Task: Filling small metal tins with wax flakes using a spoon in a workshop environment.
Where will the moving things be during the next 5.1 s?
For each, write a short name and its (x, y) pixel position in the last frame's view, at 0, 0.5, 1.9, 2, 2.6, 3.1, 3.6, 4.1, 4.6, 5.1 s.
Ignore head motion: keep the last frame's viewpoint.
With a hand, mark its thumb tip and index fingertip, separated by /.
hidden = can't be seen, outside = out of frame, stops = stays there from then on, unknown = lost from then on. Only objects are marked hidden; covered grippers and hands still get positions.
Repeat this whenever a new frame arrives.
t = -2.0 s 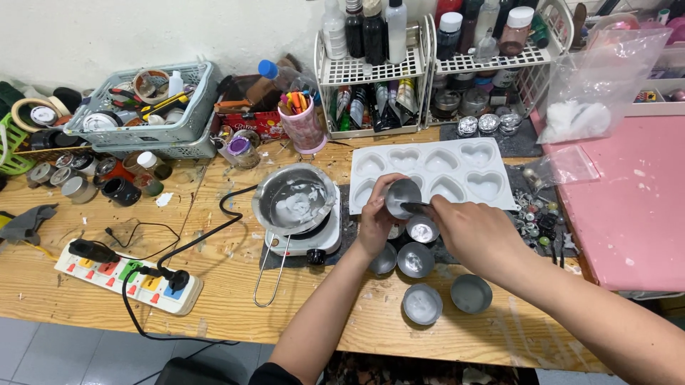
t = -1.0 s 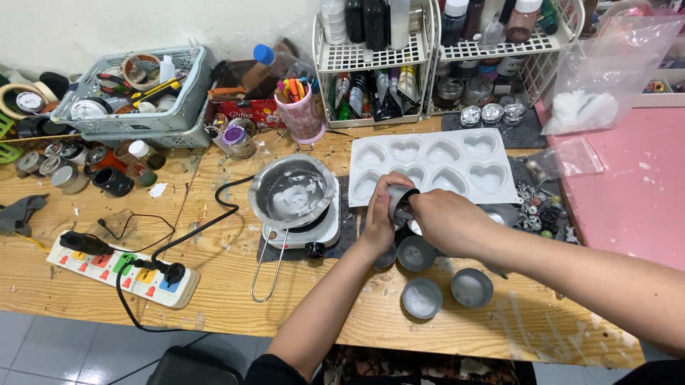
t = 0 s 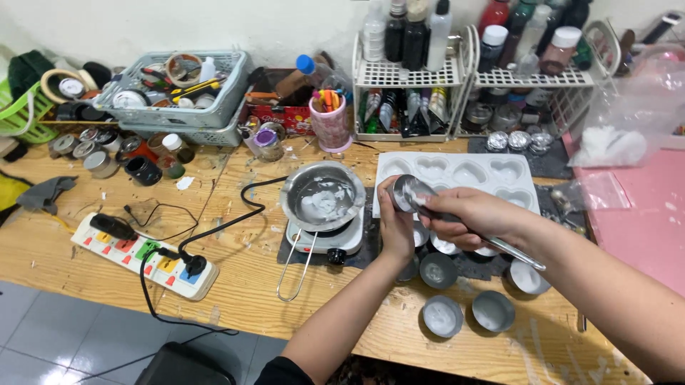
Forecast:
small round metal tin: (406, 195) (424, 203) (419, 195) (422, 195) (423, 202) (419, 212) (429, 216) (428, 220) (430, 215) (404, 189)
metal spoon: (471, 228) (342, 166) (438, 185) (440, 185) (430, 202) (421, 211) (426, 216) (455, 234) (486, 252) (452, 220)
left hand: (378, 192)/(399, 179) (400, 186)/(418, 182) (393, 185)/(420, 175) (398, 189)/(423, 175) (397, 189)/(426, 186) (397, 195)/(426, 196) (416, 190)/(438, 204) (418, 202)/(431, 218) (415, 198)/(435, 202) (385, 190)/(407, 201)
right hand: (426, 198)/(430, 223) (336, 188)/(353, 163) (476, 197)/(473, 187) (474, 198)/(471, 188) (460, 218)/(458, 210) (448, 225)/(444, 217) (456, 232)/(452, 223) (458, 240)/(446, 230) (433, 224)/(445, 244) (407, 186)/(413, 213)

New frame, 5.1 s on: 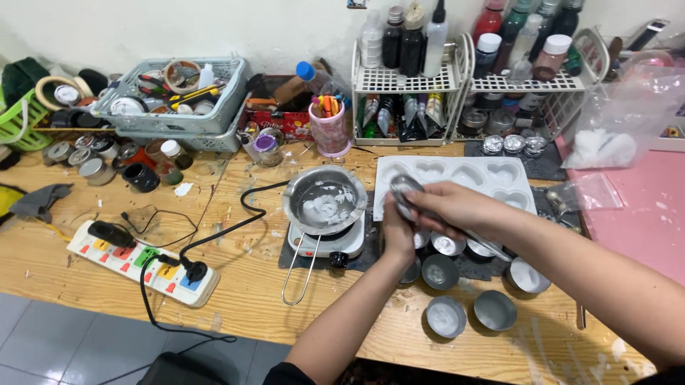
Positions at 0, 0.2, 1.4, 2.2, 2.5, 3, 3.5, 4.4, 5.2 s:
small round metal tin: (405, 196) (426, 219) (424, 212) (423, 221) (418, 214) (426, 216) (437, 225) (420, 210) (423, 215)
metal spoon: (455, 225) (355, 175) (443, 201) (429, 209) (439, 209) hidden hidden (479, 252) (347, 185)
left hand: (386, 197)/(407, 208) (404, 197)/(424, 208) (396, 197)/(428, 198) (412, 199)/(431, 211) (402, 193)/(426, 205) (410, 200)/(431, 206) (425, 204)/(441, 217) (398, 205)/(421, 195) (407, 204)/(423, 204)
right hand: (409, 192)/(416, 219) (352, 180)/(365, 184) (471, 218)/(464, 200) (460, 216)/(452, 207) (472, 218)/(466, 208) (457, 230)/(455, 220) (450, 237)/(450, 239) (439, 218)/(440, 242) (335, 196)/(362, 182)

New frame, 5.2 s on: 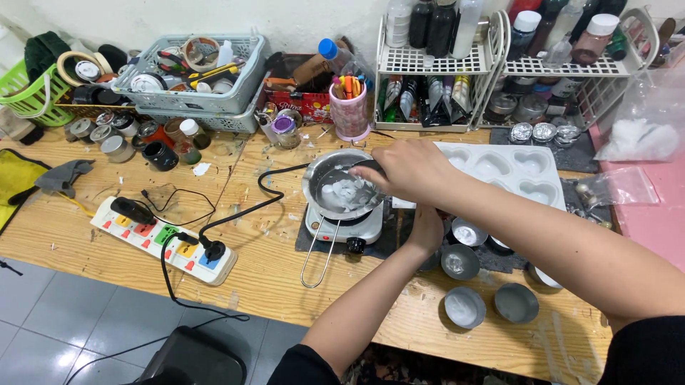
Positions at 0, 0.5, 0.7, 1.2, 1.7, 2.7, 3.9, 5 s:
small round metal tin: (445, 203) (446, 206) (446, 201) (453, 201) (453, 218) (448, 208) (433, 192) (438, 198)
metal spoon: (369, 168) (382, 159) (420, 169) (468, 195) (463, 201) (454, 211) (493, 223) (368, 164)
left hand: (428, 191)/(445, 192) (421, 185)/(444, 189) (425, 182)/(451, 181) (432, 189)/(454, 183) (441, 198)/(459, 205) (430, 190)/(452, 195) (407, 188)/(428, 181) (433, 195)/(448, 204)
right hand: (357, 179)/(385, 165) (379, 172)/(397, 154) (442, 174)/(438, 162) (506, 210)/(502, 199) (489, 215)/(489, 208) (487, 223)/(488, 222) (451, 194)/(457, 220) (352, 188)/(393, 161)

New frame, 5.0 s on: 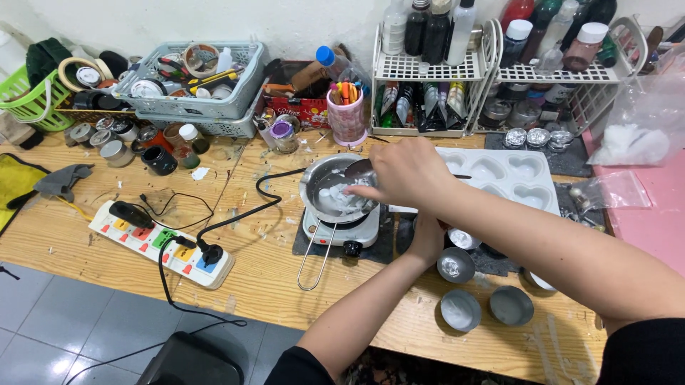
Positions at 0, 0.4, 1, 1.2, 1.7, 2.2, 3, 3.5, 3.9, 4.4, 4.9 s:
small round metal tin: (437, 203) (438, 205) (449, 216) (449, 218) (462, 227) (463, 223) (458, 211) (455, 206) (457, 207) (454, 208) (457, 213)
metal spoon: (366, 169) (436, 173) (456, 217) (456, 218) (490, 241) (526, 265) (413, 175) (383, 163) (363, 179) (381, 153) (468, 217)
left hand: (431, 199)/(446, 208) (412, 183)/(447, 191) (433, 193)/(457, 208) (437, 194)/(456, 212) (453, 205)/(459, 221) (448, 207)/(465, 213) (423, 195)/(444, 204) (427, 191)/(444, 206) (428, 190)/(445, 198) (427, 187)/(458, 204) (432, 202)/(462, 193)
right hand: (350, 193)/(391, 166) (459, 179)/(452, 165) (499, 225)/(489, 209) (497, 224)/(488, 211) (492, 246)/(481, 236) (465, 236)/(475, 257) (390, 165)/(399, 189) (375, 183)/(377, 167) (371, 195)/(371, 181) (385, 162)/(386, 153) (503, 241)/(496, 227)

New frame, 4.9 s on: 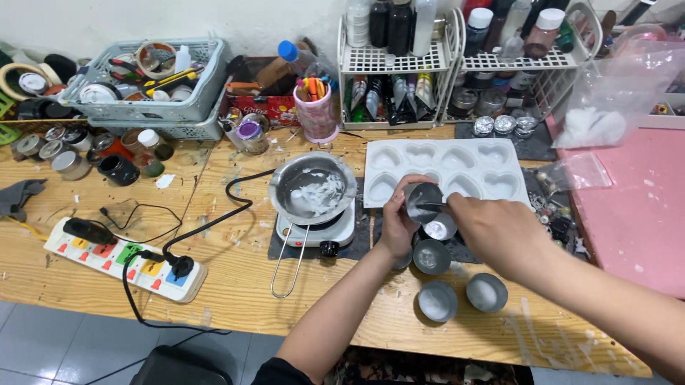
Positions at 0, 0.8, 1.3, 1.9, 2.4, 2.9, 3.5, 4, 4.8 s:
small round metal tin: (424, 202) (427, 213) (435, 223) (436, 228) (435, 209) (414, 207) (408, 192) (454, 207) (453, 210)
metal spoon: (435, 205) hidden hidden hidden (492, 248) (335, 163) (423, 167) (482, 205) (476, 211)
left hand: (399, 193)/(428, 182) (409, 198)/(432, 198) (427, 200)/(441, 215) (427, 209)/(430, 228) (424, 190)/(435, 199) (387, 189)/(409, 198) (386, 184)/(409, 176) (391, 260)/(385, 248) (329, 255)/(313, 254)
right hand: (468, 226)/(461, 214) (451, 225)/(448, 217) (456, 236)/(454, 225) (456, 242)/(446, 236) (438, 217)/(443, 237) (333, 170)/(344, 162) (408, 211)/(418, 164) (454, 228)/(468, 211) (449, 232)/(464, 205)

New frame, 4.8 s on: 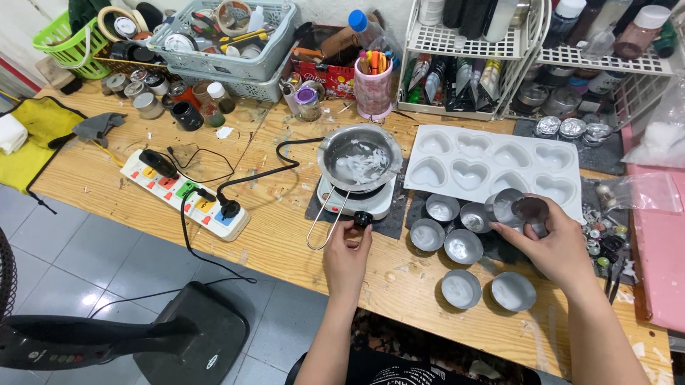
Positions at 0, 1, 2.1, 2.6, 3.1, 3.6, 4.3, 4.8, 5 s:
small round metal tin: (506, 209) (482, 196) (456, 205) (466, 203) (462, 190) (464, 196) (460, 199) stops
metal spoon: (532, 213) (524, 223) hidden hidden (523, 223) (393, 133) stops
left hand: (370, 228)/(355, 225) (470, 177)/(486, 181) (444, 179)/(457, 204) (458, 182)/(467, 197) (450, 186)/(466, 175) (434, 184)/(461, 184) (433, 183)/(463, 187) (435, 183)/(465, 193) (433, 180)/(463, 195)
right hand: (498, 229)/(519, 206) (503, 231)/(517, 195) (493, 215)/(486, 200) (485, 220)/(476, 217) (466, 200)/(471, 216) (388, 145)/(404, 142) (379, 161)/(411, 137) (378, 159)/(415, 135) (383, 153)/(419, 131)

